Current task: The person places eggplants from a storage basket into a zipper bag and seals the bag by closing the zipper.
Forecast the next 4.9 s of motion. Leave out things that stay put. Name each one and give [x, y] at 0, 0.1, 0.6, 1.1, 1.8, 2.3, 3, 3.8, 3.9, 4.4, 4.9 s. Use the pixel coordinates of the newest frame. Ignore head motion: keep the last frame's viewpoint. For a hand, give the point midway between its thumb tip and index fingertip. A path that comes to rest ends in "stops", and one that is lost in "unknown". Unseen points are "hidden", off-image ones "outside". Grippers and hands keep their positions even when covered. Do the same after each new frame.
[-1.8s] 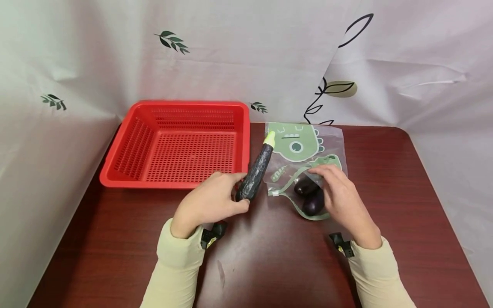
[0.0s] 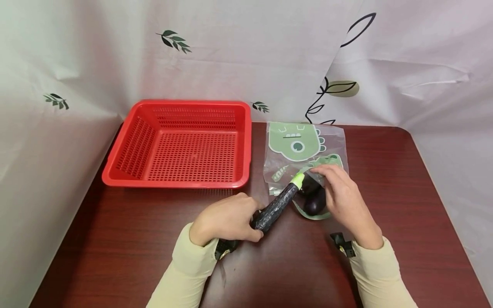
dark eggplant with light green stem: [277, 206] [278, 208] [281, 206] [287, 200] [294, 184] [297, 180] [297, 173] [297, 173] [297, 173] hidden hidden
left hand: [252, 234] [253, 235] [255, 234] [271, 227] [288, 193] [290, 190] [275, 193] [275, 186] [276, 185] [278, 179] [279, 176]
right hand: [319, 175] [320, 176] [318, 175] [316, 176] [315, 178] [315, 177] [318, 177] [322, 172] [323, 173] [283, 180] [281, 176]

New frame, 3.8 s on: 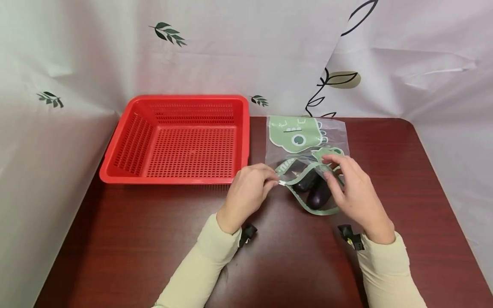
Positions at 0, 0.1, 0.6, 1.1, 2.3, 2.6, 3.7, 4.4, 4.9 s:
clear zipper bag with green dinosaur print: [308, 162] [308, 162] [303, 162] [300, 161] [300, 159] stops
left hand: [276, 181] [277, 181] [279, 175] [279, 171] [280, 171] [279, 170] [275, 168] [273, 166] [271, 166]
right hand: [324, 166] [324, 168] [284, 176] [281, 171] [287, 171] [287, 171] [291, 169] [295, 167] [296, 167]

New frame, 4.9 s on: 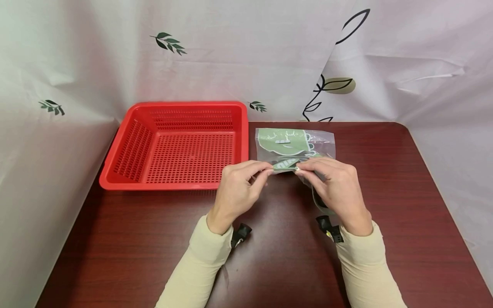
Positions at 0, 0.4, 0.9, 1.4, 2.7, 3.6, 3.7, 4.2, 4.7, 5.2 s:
left hand: [270, 170] [269, 169] [267, 168] [266, 167] [263, 166] [262, 165] [262, 165] [260, 164] stops
right hand: [294, 171] [295, 171] [297, 170] [299, 169] [303, 167] [306, 166] [307, 166] [309, 165] [311, 165] [314, 165]

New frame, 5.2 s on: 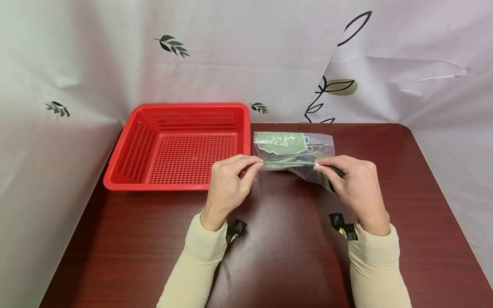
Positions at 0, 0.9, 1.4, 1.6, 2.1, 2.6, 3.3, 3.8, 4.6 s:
right hand: [315, 166] [320, 165] [322, 165] [323, 165] [324, 166] [324, 168] [319, 170] [326, 180] [332, 194]

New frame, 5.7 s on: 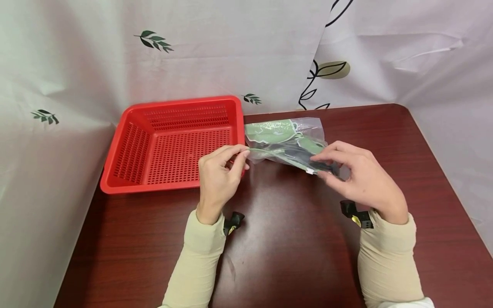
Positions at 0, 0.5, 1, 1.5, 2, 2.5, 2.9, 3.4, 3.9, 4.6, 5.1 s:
right hand: [315, 169] [294, 181] [297, 177] [307, 166] [314, 163] [321, 161] [325, 160] [331, 159] [336, 159] [340, 160] [345, 160]

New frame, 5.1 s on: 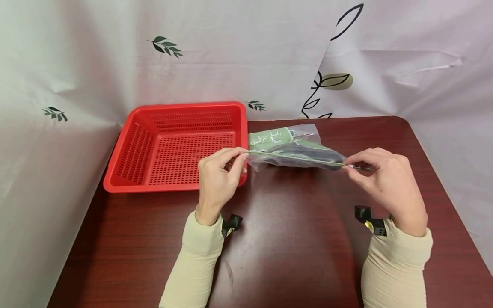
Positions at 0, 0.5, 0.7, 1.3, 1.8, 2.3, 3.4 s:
clear zipper bag with green dinosaur print: [295, 149] [295, 149] [295, 149] [296, 149] [297, 150] [296, 152] [291, 172]
left hand: [243, 152] [243, 152] [243, 152] [244, 152] [243, 152] [244, 156] [268, 208]
right hand: [346, 168] [351, 169] [352, 169] [360, 168] [364, 169] [360, 173] [339, 214]

